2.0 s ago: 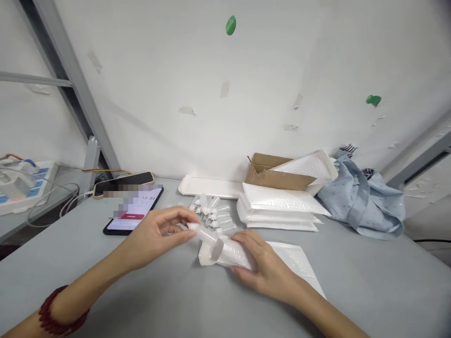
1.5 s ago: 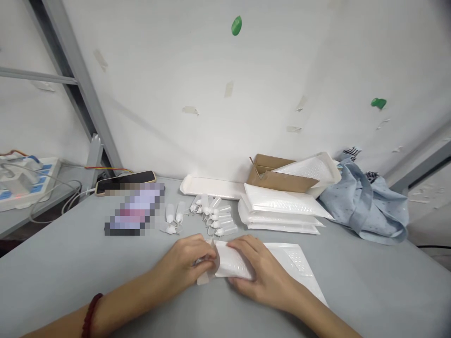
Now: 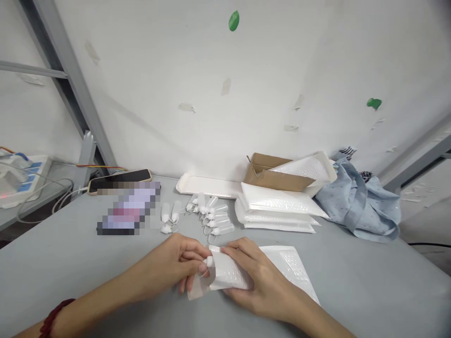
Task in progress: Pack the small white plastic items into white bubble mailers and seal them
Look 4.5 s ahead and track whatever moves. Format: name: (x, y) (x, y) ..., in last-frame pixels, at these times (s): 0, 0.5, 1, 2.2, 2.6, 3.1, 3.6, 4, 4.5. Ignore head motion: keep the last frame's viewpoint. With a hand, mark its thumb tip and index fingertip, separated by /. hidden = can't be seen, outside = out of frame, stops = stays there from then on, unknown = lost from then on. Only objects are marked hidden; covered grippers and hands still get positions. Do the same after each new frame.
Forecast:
white bubble mailer: (261, 272) (262, 279) (262, 279) (260, 277) (264, 279) (264, 276) (275, 268) (312, 192) (294, 201)
left hand: (208, 270)/(214, 270) (204, 277)/(196, 296) (210, 284)/(210, 306) (207, 258)/(196, 270) (209, 263)/(219, 264) (193, 279)/(222, 260) (209, 248)/(215, 255) (259, 189)/(248, 197) (259, 188)/(255, 191)
right hand: (232, 291)/(217, 253) (226, 303)/(210, 266) (228, 303)/(211, 266) (224, 283)/(214, 269) (223, 294)/(216, 271) (225, 287)/(214, 277) (235, 314)/(226, 309) (228, 283)/(230, 291) (233, 279)/(233, 283)

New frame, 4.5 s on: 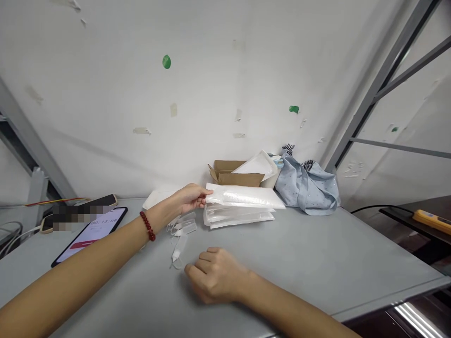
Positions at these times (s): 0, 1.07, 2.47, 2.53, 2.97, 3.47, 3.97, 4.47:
white bubble mailer: (244, 196) (238, 191) (246, 202) (247, 203) (259, 220) (255, 237) (251, 239) (241, 235)
white bubble mailer: (161, 197) (179, 197) (120, 219) (126, 231) (167, 239) (162, 226) (156, 214) (175, 248)
white bubble mailer: (240, 208) (240, 208) (230, 208) (230, 208) (232, 207) (238, 229) (246, 258) (244, 258)
left hand: (215, 191)/(211, 194) (178, 198)/(179, 195) (98, 210)/(101, 217) (105, 224)/(111, 228) (144, 232)/(151, 235) unknown
right hand: (195, 276)/(195, 280) (198, 265)/(200, 272) (231, 217)/(230, 226) (231, 214)/(230, 220) (235, 206)/(255, 182) (245, 231)/(223, 209) (229, 268)/(214, 225) (215, 226)/(212, 220)

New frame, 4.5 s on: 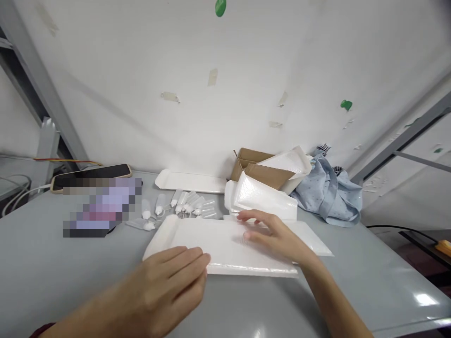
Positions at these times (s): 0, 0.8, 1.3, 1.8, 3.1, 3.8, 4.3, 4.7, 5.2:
white bubble mailer: (222, 247) (190, 305) (214, 300) (221, 297) (225, 287) stops
small white-capped plastic bottle: (199, 235) (199, 235) (199, 235) (199, 235) (188, 227) hidden hidden hidden hidden
small white-capped plastic bottle: hidden hidden hidden (173, 198) (173, 198) (173, 198) (175, 202) (177, 206) (180, 255)
left hand: (184, 284)/(209, 284) (159, 264)/(155, 273) (184, 269)/(196, 270) (188, 270)/(178, 275) (179, 236)/(178, 237) (184, 272)/(183, 273) (175, 208)/(180, 206) (180, 211)/(182, 213) (173, 259)/(180, 253)
right hand: (250, 222)/(241, 214) (214, 290)/(210, 266) outside/(195, 254) (213, 323)/(192, 268) (213, 316)/(195, 258) stops

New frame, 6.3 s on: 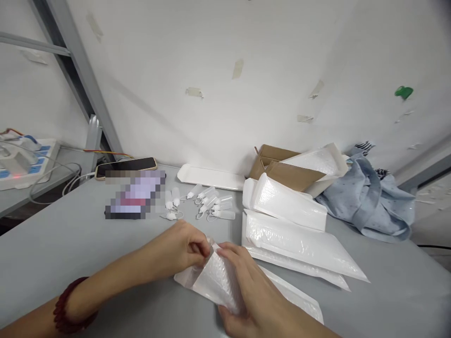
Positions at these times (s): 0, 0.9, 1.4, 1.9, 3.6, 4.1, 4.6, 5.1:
white bubble mailer: (245, 286) (247, 288) (247, 287) (246, 287) (251, 291) (255, 284) (257, 288) (259, 296)
small white-capped plastic bottle: (224, 214) (224, 214) (224, 214) (207, 211) hidden hidden hidden hidden
small white-capped plastic bottle: (176, 196) (176, 196) (176, 196) hidden (176, 219) (208, 245) hidden hidden
left hand: (200, 261)/(209, 269) (200, 241)/(210, 246) (194, 218)/(203, 217) (195, 212)/(193, 212) (166, 224)/(179, 218) (204, 250)/(205, 243) (201, 270)/(200, 285) (208, 277)/(198, 285)
right hand: (231, 311)/(214, 250) (231, 313)/(212, 255) (229, 313)/(213, 253) (230, 313)/(214, 253) (236, 309)/(218, 253) (236, 296)/(226, 245) (235, 299)/(221, 248) (239, 316)/(214, 258)

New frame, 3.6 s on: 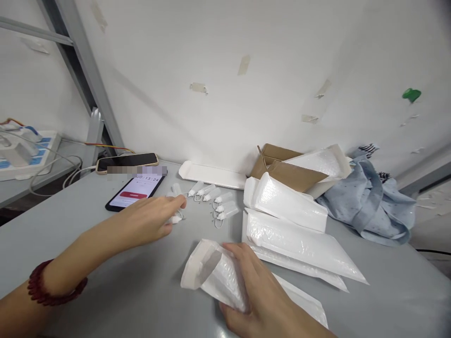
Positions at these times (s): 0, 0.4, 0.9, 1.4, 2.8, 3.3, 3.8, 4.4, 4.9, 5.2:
white bubble mailer: (250, 289) (254, 282) (256, 286) (258, 295) outside (291, 317) (253, 289) (233, 300) (246, 310) (248, 309)
small white-capped plastic bottle: (176, 216) (209, 243) hidden hidden (199, 215) (201, 218) (194, 228) stops
left hand: (166, 220)/(179, 214) (205, 247)/(205, 241) (201, 267)/(199, 282) (208, 274)/(197, 282) (193, 211)/(189, 218) (196, 213)/(190, 221) (216, 285)/(218, 271) (225, 257)/(223, 258) (216, 302)/(239, 272) (224, 272)/(225, 273)
right hand: (235, 307)/(218, 250) (235, 293)/(226, 243) (234, 296)/(221, 246) (237, 314)/(214, 256) outside/(309, 298) unknown

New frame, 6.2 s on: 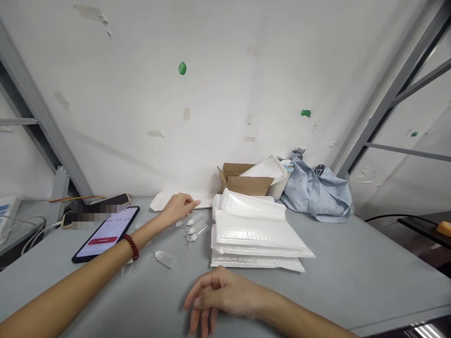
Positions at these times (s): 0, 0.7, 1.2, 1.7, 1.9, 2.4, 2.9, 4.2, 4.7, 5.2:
white bubble mailer: (182, 201) (182, 199) (183, 191) (169, 279) (174, 287) (177, 300) (206, 306) (212, 291) stops
small white-capped plastic bottle: (161, 254) (161, 254) (161, 254) (161, 254) (161, 254) (161, 254) (161, 254) (182, 278) hidden hidden
left hand: (203, 203)/(196, 211) (192, 207)/(191, 204) (175, 190)/(184, 191) (147, 270)/(155, 277) (156, 300)/(176, 288) (165, 275)/(164, 289) (181, 298)/(171, 316) (178, 281)/(187, 269) (180, 287)/(174, 302) (162, 246)/(169, 248)
right hand: (191, 308)/(185, 313) (192, 308)/(188, 309) (195, 307)/(190, 310) (201, 257)/(187, 289) (190, 282)/(185, 274) (197, 305)/(191, 263) outside/(178, 283) (206, 316)/(182, 284) (208, 318)/(181, 288) (208, 319)/(181, 288)

